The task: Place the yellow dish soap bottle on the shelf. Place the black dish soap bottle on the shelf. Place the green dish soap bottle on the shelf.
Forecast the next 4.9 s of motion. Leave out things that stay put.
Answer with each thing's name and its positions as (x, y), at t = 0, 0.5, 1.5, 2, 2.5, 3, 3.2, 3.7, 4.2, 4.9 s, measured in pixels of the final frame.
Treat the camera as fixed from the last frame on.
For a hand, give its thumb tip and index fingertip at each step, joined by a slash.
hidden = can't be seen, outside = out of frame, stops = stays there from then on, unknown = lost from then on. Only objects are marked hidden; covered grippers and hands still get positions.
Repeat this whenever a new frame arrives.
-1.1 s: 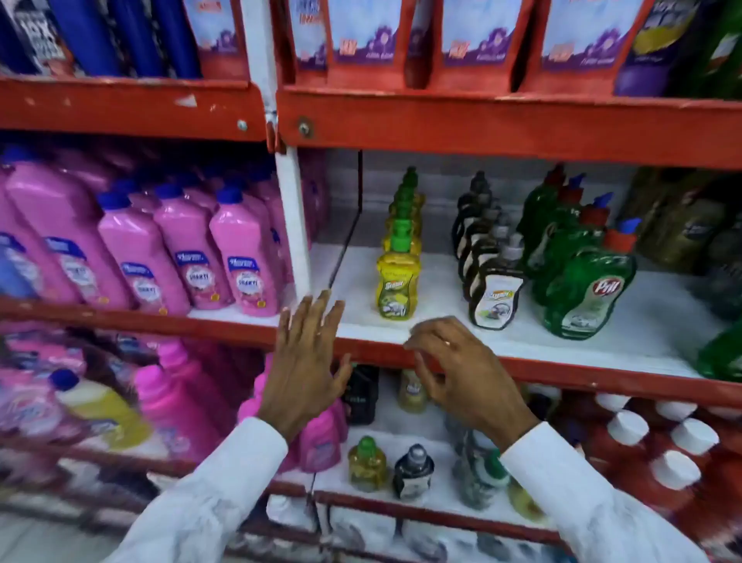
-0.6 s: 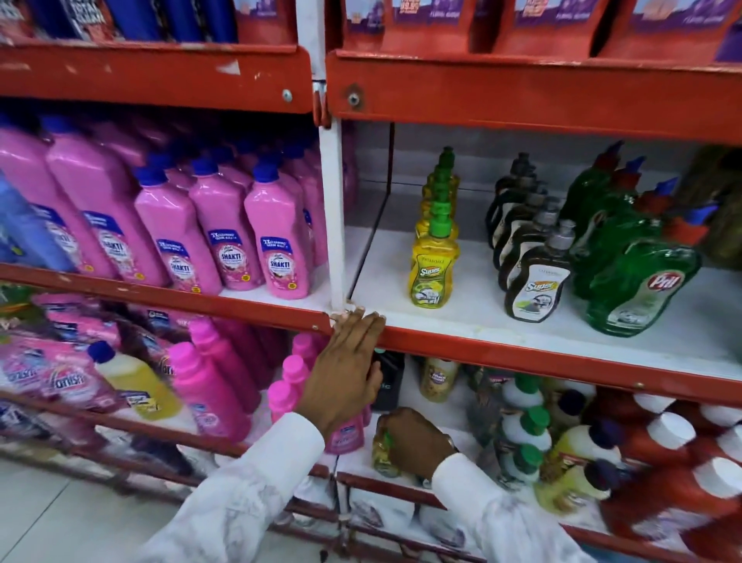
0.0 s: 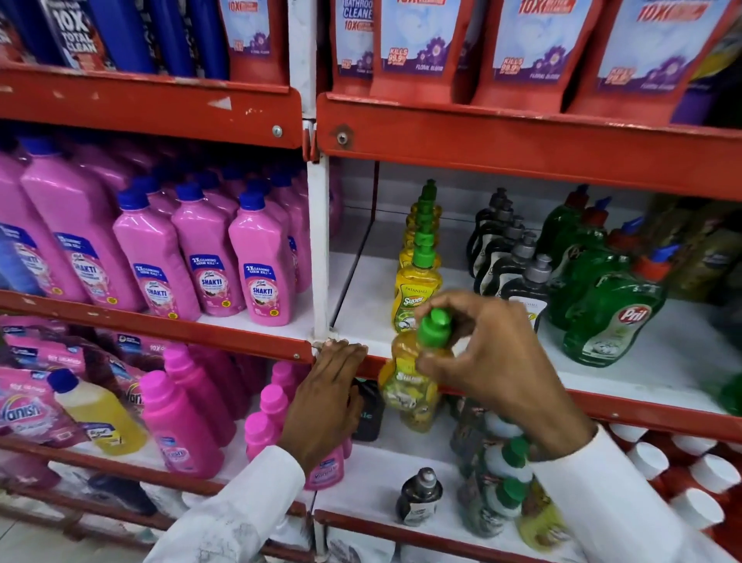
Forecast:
yellow dish soap bottle with green cap: (413, 370) (408, 320) stops
black dish soap bottle with grey cap: (419, 498) (419, 498) (421, 499) (477, 462) (559, 341) (526, 339) stops
green Pril dish soap bottle: (733, 395) (733, 395) (733, 395) (733, 395) (733, 395) (733, 395) (733, 395) outside outside (649, 346)
left hand: (354, 390)/(363, 348) (354, 391)/(361, 347) (387, 404)/(396, 358) (428, 409)/(439, 364) (455, 420)/(466, 367) (462, 429)/(468, 371) (475, 433)/(477, 376) (503, 432)/(499, 381) (507, 428)/(497, 379) (576, 426)/(569, 382)
right hand: (424, 364)/(416, 322) (409, 308)/(402, 276) (428, 493)/(413, 475) (480, 460)/(480, 434) (564, 320)/(571, 288) (527, 311)/(535, 280) (541, 317)/(555, 278) outside (712, 345)/outside (616, 370)/(685, 343)

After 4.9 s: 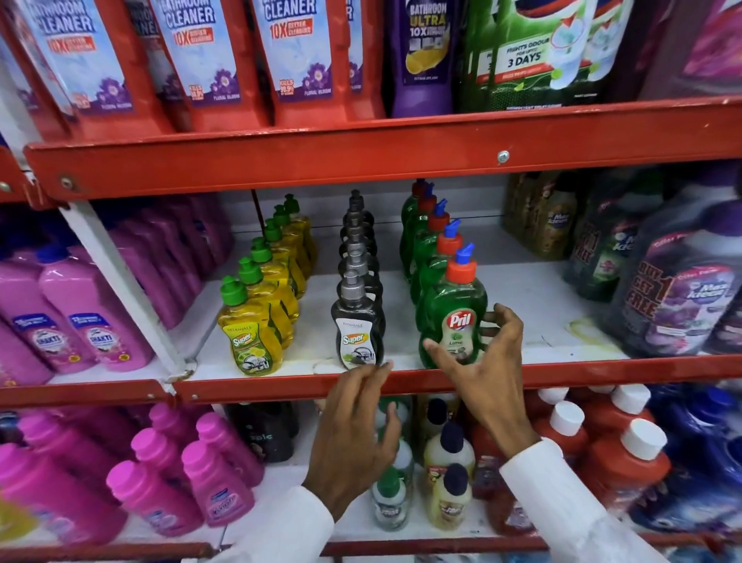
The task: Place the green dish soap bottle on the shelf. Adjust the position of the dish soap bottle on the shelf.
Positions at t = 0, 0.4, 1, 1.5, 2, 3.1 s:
left hand: (394, 406)/(388, 366) (438, 358)/(423, 325) (442, 359)/(425, 324) (350, 357)/(344, 328) (357, 360)/(347, 332) (243, 362)/(243, 335)
right hand: (430, 345)/(492, 306) (471, 353)/(472, 323) (477, 350)/(490, 320) (370, 355)/(375, 325) (379, 351)/(382, 329) (267, 366)/(274, 347)

